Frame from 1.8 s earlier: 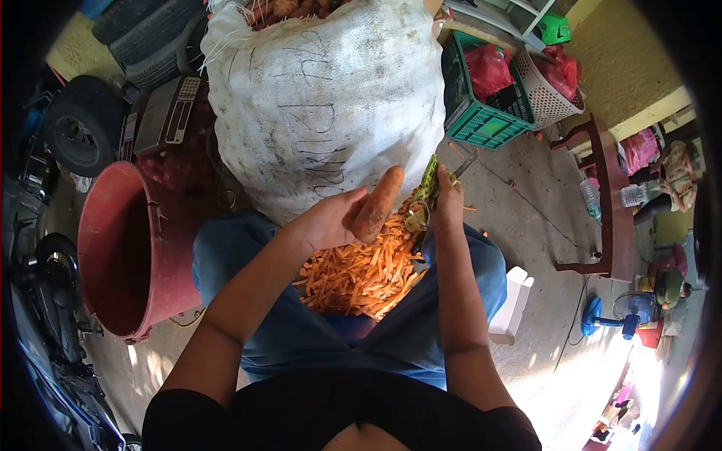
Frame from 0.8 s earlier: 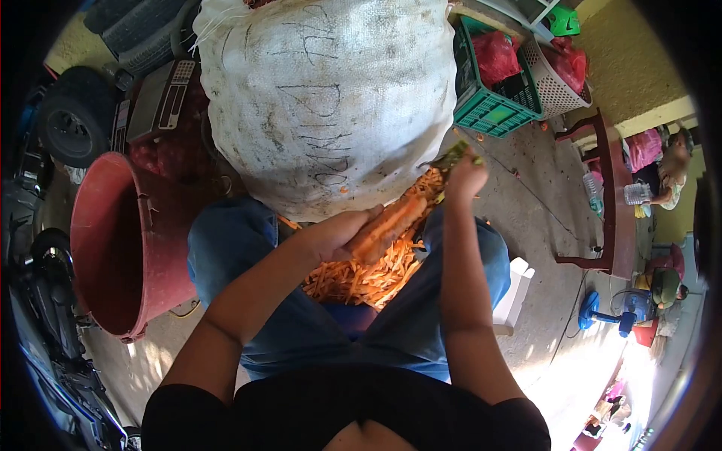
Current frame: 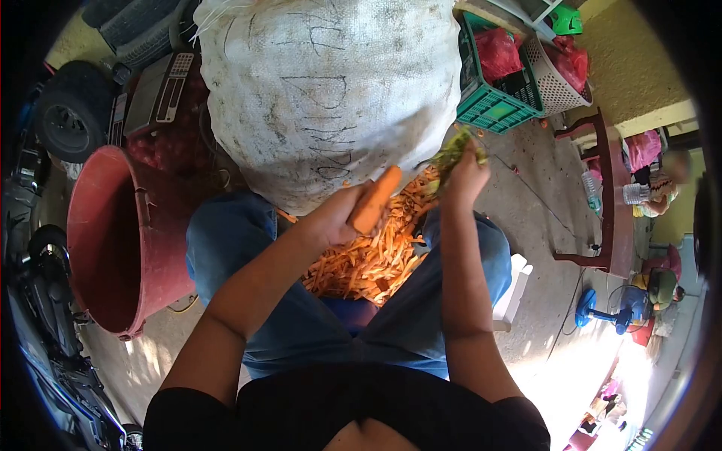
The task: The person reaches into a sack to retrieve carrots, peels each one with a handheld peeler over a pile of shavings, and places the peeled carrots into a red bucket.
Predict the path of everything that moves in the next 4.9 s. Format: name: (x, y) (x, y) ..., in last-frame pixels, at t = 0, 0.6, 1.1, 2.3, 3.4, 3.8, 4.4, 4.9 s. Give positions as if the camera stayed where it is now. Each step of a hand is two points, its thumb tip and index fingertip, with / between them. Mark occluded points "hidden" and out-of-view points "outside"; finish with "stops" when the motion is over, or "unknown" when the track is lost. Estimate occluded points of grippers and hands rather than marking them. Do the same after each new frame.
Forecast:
orange carrot: (376, 200) (379, 215) (375, 212) (385, 219) (377, 219) (371, 219) (369, 221) (374, 214)
green handheld peeler: (444, 161) (440, 160) (393, 179) (442, 160) (399, 172) (383, 191) (380, 192) (387, 186)
small kitchen knife: hidden hidden hidden (484, 148) hidden hidden (421, 169) (442, 167)
right hand: (473, 140)/(459, 143) (459, 140)/(452, 150) (415, 150)/(412, 156) (466, 139)/(455, 146) (427, 145)/(423, 152) (404, 158)/(399, 165) (399, 160)/(397, 167) (413, 156)/(407, 163)

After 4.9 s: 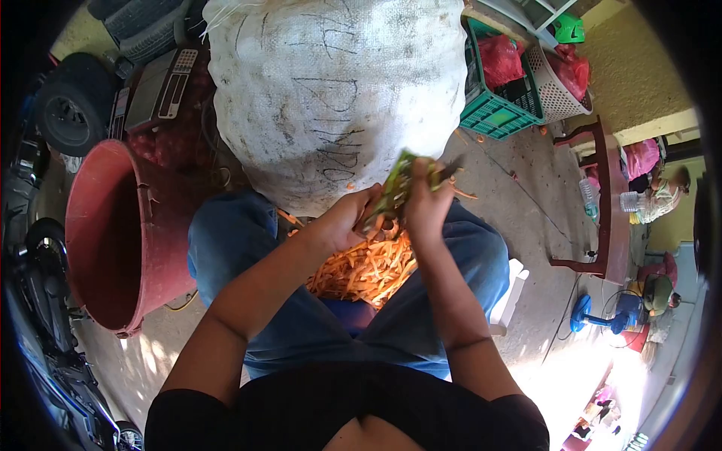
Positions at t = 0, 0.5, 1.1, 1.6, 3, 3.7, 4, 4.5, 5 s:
orange carrot: (378, 216) (380, 208) (383, 216) (384, 219) (385, 228) (391, 242) (376, 185) (376, 193) (381, 207)
green handheld peeler: (393, 189) (437, 172) (445, 169) (404, 179) (431, 167) (455, 163) (419, 198) (401, 225) (378, 243)
small kitchen knife: (447, 173) (487, 164) (492, 161) hidden (478, 153) (444, 170) (428, 178) (402, 191) (404, 183)
left hand: (373, 185)/(392, 199) (382, 189)/(396, 209) (384, 194)/(400, 217) (380, 191)/(397, 204) (386, 204)/(401, 224) (390, 215)/(402, 237) (384, 193)/(381, 195) (380, 205)/(369, 194) (395, 230)/(397, 207)
right hand: (419, 161)/(412, 168) (464, 148)/(452, 158) (473, 146)/(461, 152) (425, 155)/(419, 162) (455, 146)/(446, 155) (472, 145)/(464, 150) (430, 164)/(431, 168) (394, 195)/(400, 190) (360, 210)/(352, 197)

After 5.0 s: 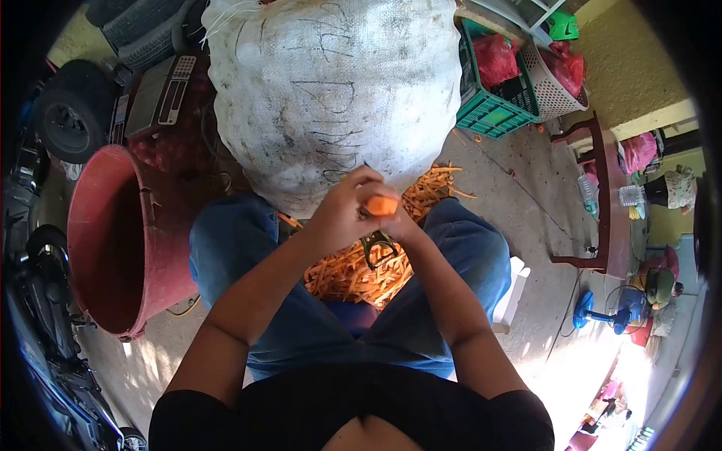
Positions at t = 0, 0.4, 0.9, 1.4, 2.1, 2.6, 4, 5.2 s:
orange carrot: (380, 205) (374, 186) (374, 187) (371, 193) (114, 219) hidden hidden hidden
orange carrot: hidden hidden hidden hidden hidden hidden (234, 3) (303, 141)
green handheld peeler: (378, 241) (390, 219) (397, 234) (389, 231) (370, 234) (374, 241) (376, 223) (387, 218)
small kitchen knife: (402, 182) (404, 176) (402, 192) (393, 190) (345, 208) (341, 222) (342, 209) (362, 186)
left hand: (394, 227)/(395, 205) (377, 202)/(363, 190) (383, 205)/(365, 189) (377, 219)/(364, 197) (112, 221)/(103, 214) outside (231, 16)/outside (299, 107)/(321, 105)
right hand: (359, 210)/(352, 197) (393, 181)/(391, 180) (389, 196)/(396, 194) (383, 190)/(389, 191) (363, 216)/(367, 208) (365, 226)/(365, 218) (362, 211)/(365, 201) (376, 198)/(378, 192)

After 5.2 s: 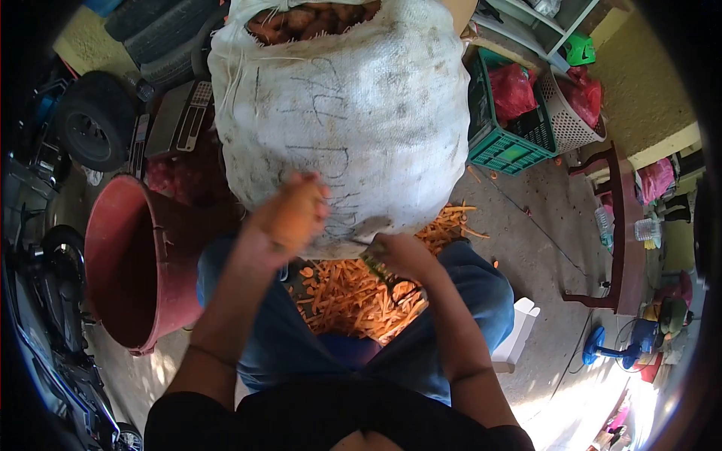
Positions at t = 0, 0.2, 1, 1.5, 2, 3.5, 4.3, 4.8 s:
orange carrot: (296, 214) (343, 266) (383, 296) (377, 289) (374, 279) stops
green handheld peeler: (386, 274) (414, 262) (450, 223) (416, 227) (391, 244) (382, 257) (392, 246) (382, 258)
small kitchen knife: (363, 241) (374, 237) (425, 217) (459, 203) (435, 221) (430, 238) (435, 228) (422, 238)
left hand: (292, 179)/(313, 177) (334, 244)/(352, 249) (383, 263)/(400, 285) (381, 263)/(396, 282) (369, 246)/(390, 262) stops
right hand: (376, 254)/(379, 247) (407, 235)/(408, 236) (473, 203)/(463, 206) (439, 206)/(431, 211) (413, 217)/(410, 221) (404, 228)/(403, 233) (413, 220)/(412, 224) (406, 226)/(403, 231)

